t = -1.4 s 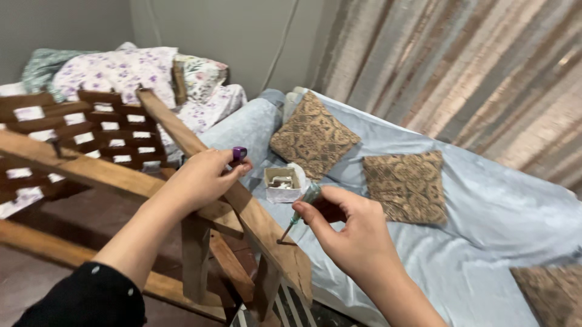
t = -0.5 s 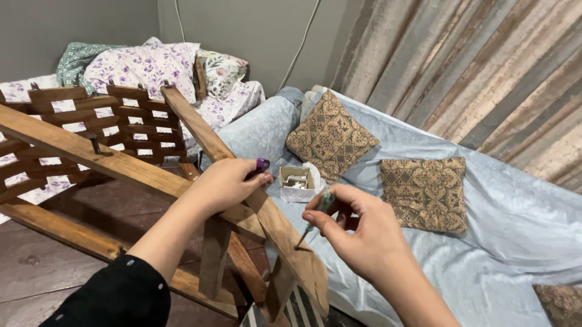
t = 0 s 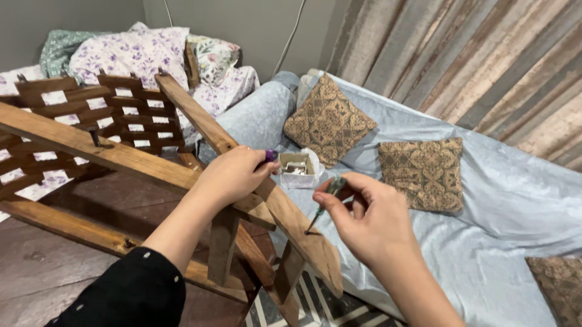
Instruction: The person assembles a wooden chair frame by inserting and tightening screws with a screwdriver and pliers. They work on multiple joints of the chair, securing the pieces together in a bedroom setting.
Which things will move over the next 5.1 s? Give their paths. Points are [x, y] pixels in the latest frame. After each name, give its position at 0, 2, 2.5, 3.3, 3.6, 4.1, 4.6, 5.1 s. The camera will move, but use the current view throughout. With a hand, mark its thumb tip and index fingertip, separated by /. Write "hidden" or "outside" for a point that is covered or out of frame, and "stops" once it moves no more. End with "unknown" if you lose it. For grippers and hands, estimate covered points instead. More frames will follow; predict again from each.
green-handled screwdriver: [326, 200] hidden [371, 191] [329, 203] [322, 201] [315, 205] [321, 207] [318, 210]
left hand: [277, 165]/[268, 170] [278, 167]/[264, 168] [272, 167]/[261, 171] [275, 170]/[256, 174] [275, 171]/[257, 175] [274, 174]/[258, 176] stops
right hand: [321, 199]/[327, 193] outside [370, 192]/[366, 177] [330, 206]/[329, 194] [325, 207]/[321, 197] [317, 213]/[314, 198] [324, 213]/[319, 201] [321, 214]/[319, 205]

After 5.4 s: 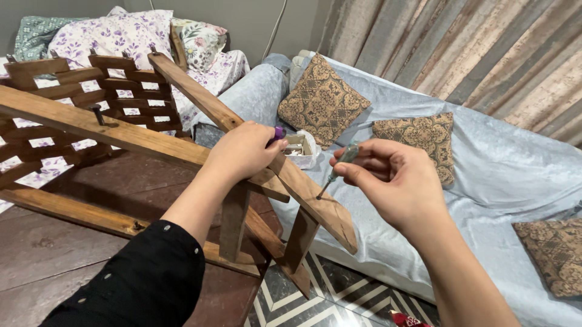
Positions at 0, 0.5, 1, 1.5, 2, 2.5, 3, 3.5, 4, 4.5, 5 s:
right hand: [345, 168]/[341, 159] [341, 171]/[337, 162] [339, 167]/[341, 161] [329, 173]/[350, 174] [328, 175]/[325, 162] [329, 176]/[324, 155] [333, 173]/[333, 162] [332, 174]/[330, 160] [322, 182]/[350, 177] [330, 178]/[337, 169] [331, 176]/[338, 172]

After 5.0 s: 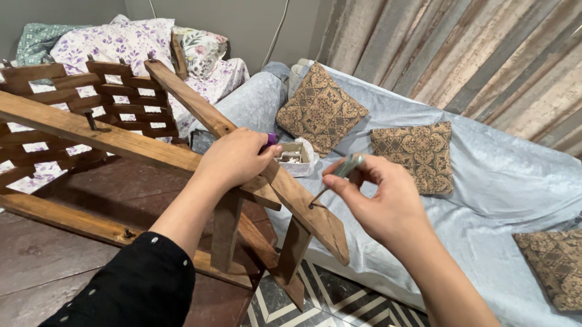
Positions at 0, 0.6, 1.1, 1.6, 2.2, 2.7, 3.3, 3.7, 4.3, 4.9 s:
green-handled screwdriver: [340, 174] [345, 179] [338, 176] [339, 176] [336, 177] [331, 176] [334, 179] [333, 180] [330, 177] [325, 177]
right hand: [325, 183]/[332, 179] [335, 187]/[339, 177] [334, 187]/[331, 170] [335, 186]/[332, 172] [334, 190]/[331, 175] [328, 190]/[326, 178] [321, 192]/[326, 180] [323, 193]/[320, 178] [322, 188]/[322, 175] [316, 190]/[316, 176]

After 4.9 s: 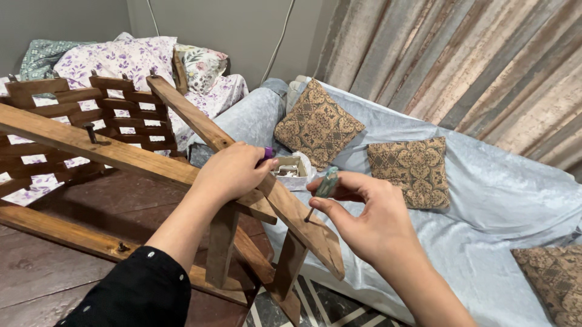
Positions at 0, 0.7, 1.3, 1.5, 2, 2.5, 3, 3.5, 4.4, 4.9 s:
green-handled screwdriver: [323, 190] [319, 182] [310, 190] [317, 190] [313, 183] [320, 186] [327, 181] [333, 186] [326, 184] [323, 180]
purple-handled screwdriver: [267, 153] [270, 151] [287, 13] hidden hidden hidden [259, 130] [258, 140] [258, 142] [259, 144]
left hand: [277, 161]/[260, 167] [276, 162]/[260, 167] [280, 61]/[278, 77] [237, 75]/[239, 89] [191, 91]/[193, 100] [207, 108]/[207, 111] [265, 143]/[258, 149] [265, 150]/[252, 155] [264, 153]/[257, 158] [265, 155]/[259, 158]
right hand: [314, 202]/[314, 188] [314, 200]/[325, 183] [302, 206]/[323, 200] [306, 205]/[324, 201] [307, 198]/[322, 185] [312, 197]/[318, 190] [320, 199]/[322, 183] [329, 202]/[325, 184] [316, 201]/[316, 190] [311, 197]/[309, 190]

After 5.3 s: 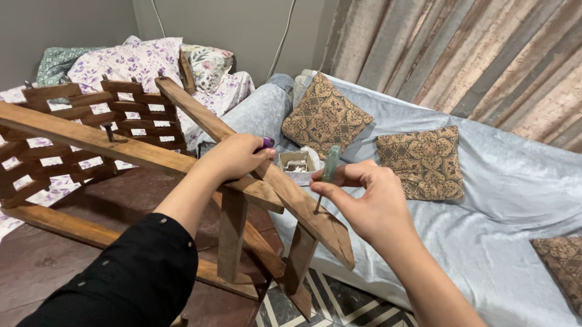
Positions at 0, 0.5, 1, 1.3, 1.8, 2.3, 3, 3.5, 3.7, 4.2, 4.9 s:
green-handled screwdriver: [328, 173] [327, 182] [331, 173] [338, 175] [349, 172] [341, 177] [334, 176] stops
right hand: [316, 190]/[317, 179] [312, 199]/[337, 196] [322, 189]/[323, 170] [319, 188]/[337, 180] [344, 176]/[350, 158] [330, 185]/[336, 172] [322, 187]/[327, 182] stops

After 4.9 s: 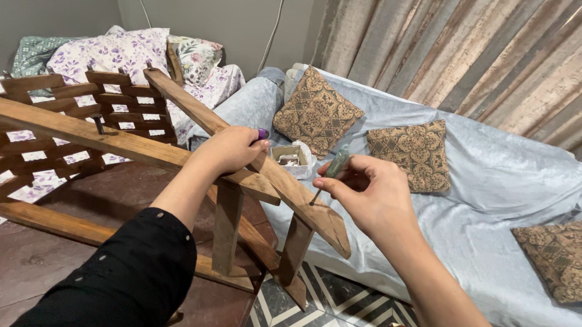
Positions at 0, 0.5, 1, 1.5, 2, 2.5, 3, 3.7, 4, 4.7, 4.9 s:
green-handled screwdriver: [332, 171] [327, 170] [327, 170] [330, 172] [338, 176] [344, 176] [344, 179] [333, 175] [328, 170] [326, 169] [320, 166]
right hand: [321, 183]/[324, 175] [313, 183]/[316, 178] [313, 183]/[315, 177] [317, 184]/[317, 180] [323, 185]/[324, 180] [330, 186]/[334, 183] [334, 190]/[337, 168] [326, 191]/[326, 181] [319, 186]/[323, 177] [321, 185]/[317, 178] [315, 186]/[313, 177]

